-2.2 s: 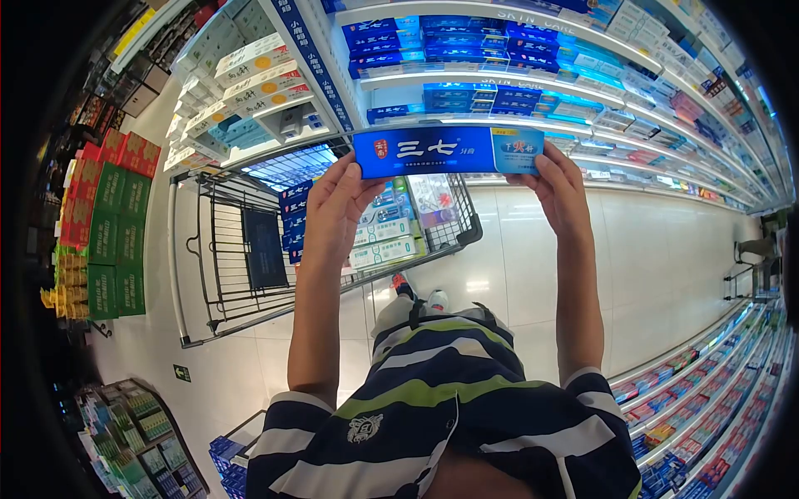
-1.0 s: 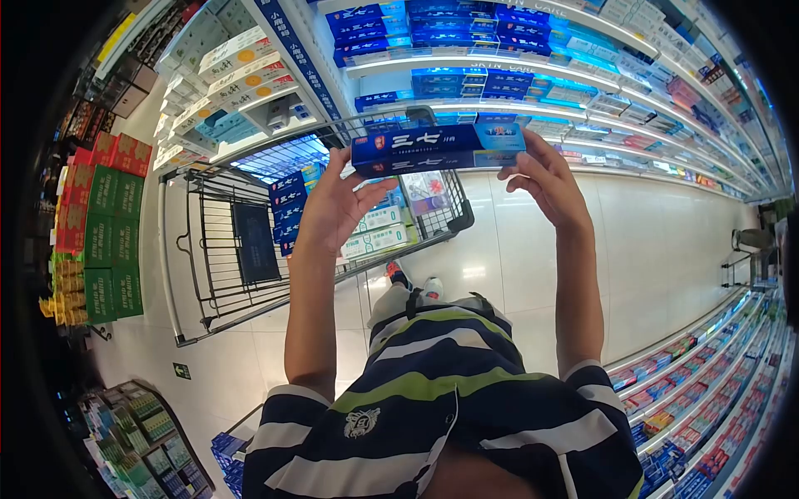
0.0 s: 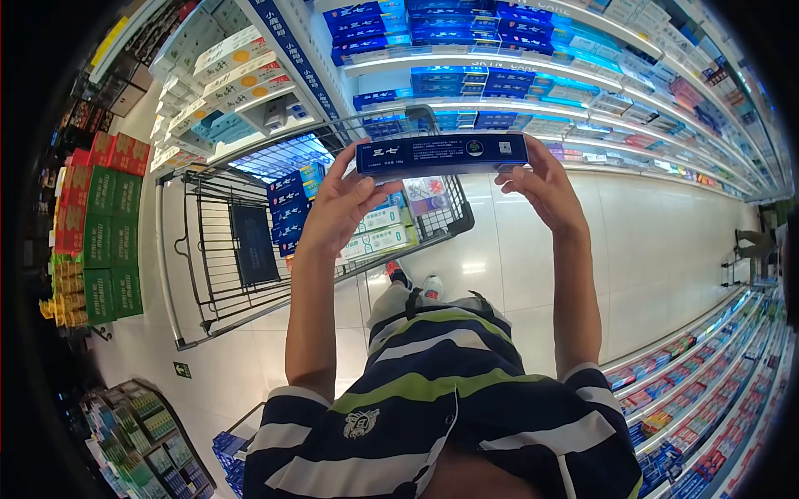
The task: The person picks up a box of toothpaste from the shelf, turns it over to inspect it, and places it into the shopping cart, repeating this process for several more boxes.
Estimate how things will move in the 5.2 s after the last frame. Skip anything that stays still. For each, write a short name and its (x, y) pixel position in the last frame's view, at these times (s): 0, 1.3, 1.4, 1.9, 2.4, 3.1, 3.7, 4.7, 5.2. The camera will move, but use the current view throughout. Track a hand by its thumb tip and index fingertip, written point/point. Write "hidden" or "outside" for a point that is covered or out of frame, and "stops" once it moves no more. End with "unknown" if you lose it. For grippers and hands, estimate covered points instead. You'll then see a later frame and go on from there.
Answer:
blue toothpaste box with light-blue end: (441, 153) (404, 73) (393, 50) (374, 37) (374, 36) stops
left hand: (376, 181)/(368, 145) (361, 110)/(360, 104) (371, 132)/(370, 124) (394, 220)/(395, 207) (397, 238)/(400, 227) (396, 248)/(400, 239) (394, 246)/(398, 238) (389, 245)/(392, 239) (388, 244)/(388, 242)
right hand: (517, 162)/(508, 139) (406, 75)/(401, 54) (393, 54)/(391, 36) (370, 44)/(368, 28) (377, 45)/(365, 27) (376, 46)/(367, 30) (382, 46)/(369, 26) (407, 42)/(389, 25) (405, 42)/(388, 24)

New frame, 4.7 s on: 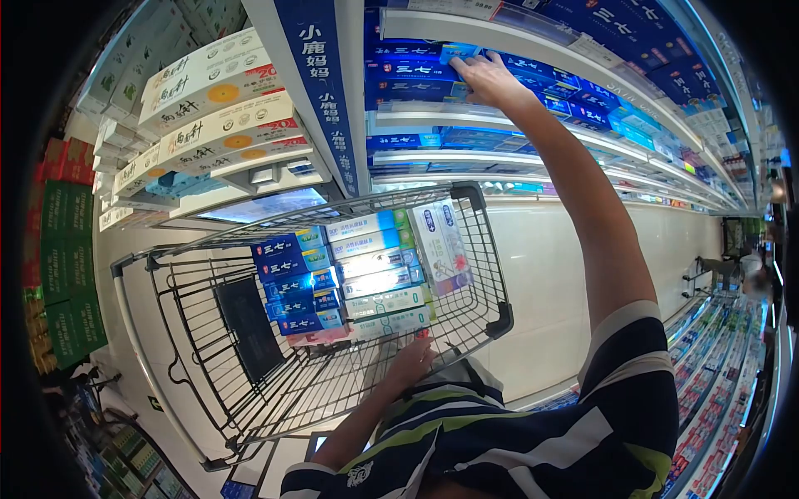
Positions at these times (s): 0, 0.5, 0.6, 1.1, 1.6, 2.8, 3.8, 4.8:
blue toothpaste box with light-blue end: (310, 323) (310, 323) (310, 323) (307, 323) (313, 321) (313, 331) (484, 370) (545, 366)
left hand: (432, 352)/(431, 341) (431, 352)/(427, 345) (429, 351)/(424, 343) (314, 319)/(316, 320) (305, 315)/(309, 321) (313, 321)/(309, 323) (475, 375)/(473, 359) (486, 389)/(495, 366)
right hand: (471, 96)/(453, 64) (469, 95)/(451, 62) (469, 94)/(450, 59) (504, 164)/(506, 131) (521, 274)/(525, 253) (541, 312)/(547, 294) (511, 388)/(524, 363) (599, 355)/(585, 337)

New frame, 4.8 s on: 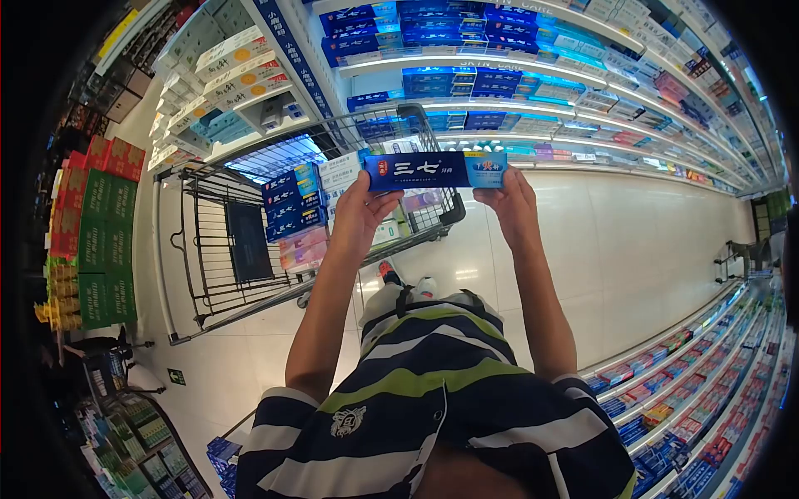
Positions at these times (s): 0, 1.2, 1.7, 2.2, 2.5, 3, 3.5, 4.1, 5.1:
blue toothpaste box with light-blue end: (433, 170) (429, 176) (425, 177) (425, 172) (426, 160) (416, 139) (382, 98) (365, 23) (359, 24)
left hand: (360, 171)/(384, 172) (355, 164)/(379, 173) (345, 161)/(373, 170) (372, 181)/(369, 162) (378, 180)/(372, 152) (364, 150)/(355, 129) (346, 105)/(342, 86) (366, 198)/(363, 184) (372, 222)/(372, 213)
right hand: (510, 170)/(494, 162) (497, 169)/(481, 166) (496, 162)/(479, 164) (484, 167)/(482, 151) (482, 165)/(479, 142) (462, 143)/(461, 111) (397, 106)/(394, 91) (374, 30)/(372, 15) (381, 33)/(370, 12)

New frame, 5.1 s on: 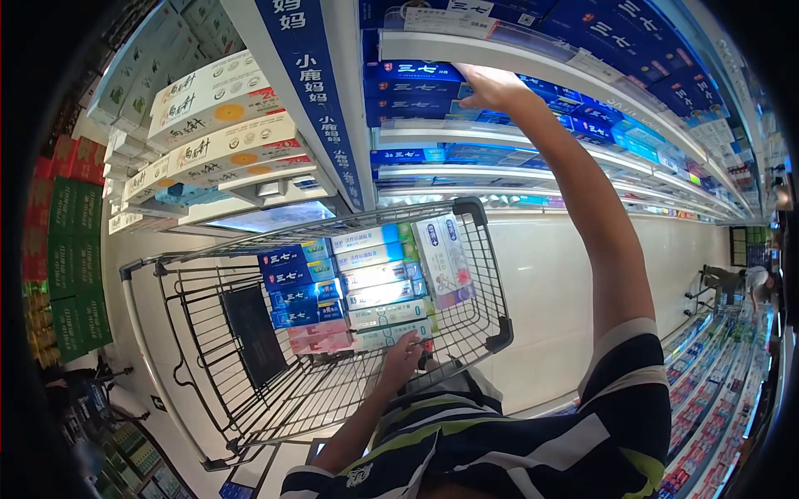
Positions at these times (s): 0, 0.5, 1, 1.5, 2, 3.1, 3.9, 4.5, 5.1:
blue toothpaste box with light-blue end: (427, 72) (429, 72) (427, 72) (429, 72) (426, 71) (448, 71) stops
shiny blue toothpaste box with yellow label: (307, 316) (307, 316) (307, 316) (307, 316) (307, 316) (310, 315) (425, 326) (650, 287) (651, 291)
left hand: (419, 348)/(416, 332) (418, 350)/(413, 333) (418, 351)/(413, 334) (415, 351)/(409, 335) (410, 351)/(405, 335) (301, 312)/(312, 309) (411, 328)/(415, 315) (640, 292)/(631, 273) (618, 304)/(612, 291)
right hand: (463, 102)/(450, 57) (468, 100)/(447, 57) (465, 101)/(445, 60) (473, 104)/(458, 54) (471, 106)/(461, 56) (509, 301)/(517, 273) (550, 310)/(550, 285) (666, 290)/(653, 272) (677, 281)/(659, 272)

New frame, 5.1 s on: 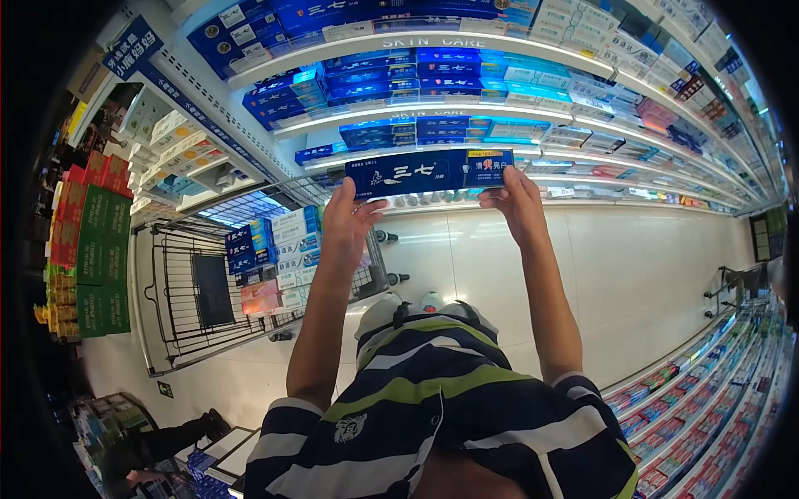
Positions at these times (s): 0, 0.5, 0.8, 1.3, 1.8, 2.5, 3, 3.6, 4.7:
shiny blue toothpaste box with yellow label: (429, 172) (382, 172) (365, 173) (349, 171) (351, 166) (367, 162) (375, 107) (361, 78) (355, 75)
left hand: (346, 181)/(366, 180) (307, 180)/(325, 180) (287, 174)/(311, 171) (293, 181)/(302, 170) (300, 186)/(305, 168) (323, 171)/(320, 149) (336, 130)/(327, 119) (373, 224)/(364, 207) (371, 224)/(364, 210)
right hand: (510, 167)/(489, 169) (468, 162)/(457, 169) (464, 150)/(443, 159) (432, 160)/(435, 145) (425, 174)/(429, 147) (423, 169)/(418, 140) (406, 114)/(402, 95) (388, 84)/(383, 65) (388, 87)/(375, 67)

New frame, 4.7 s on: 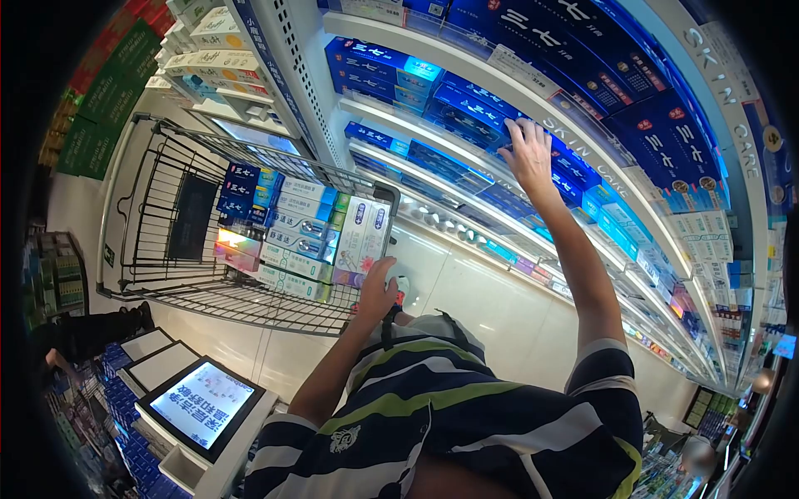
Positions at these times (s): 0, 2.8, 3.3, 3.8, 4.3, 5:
left hand: (393, 279)/(393, 260) (392, 278)/(392, 261) (391, 279)/(392, 260) (391, 278)/(393, 261) (371, 274)/(370, 255) (246, 212)/(250, 217)
right hand: (503, 149)/(508, 120) (524, 164)/(534, 135) (524, 162)/(533, 138) (523, 162)/(533, 138) (520, 185)/(536, 161) (447, 340)/(454, 323)

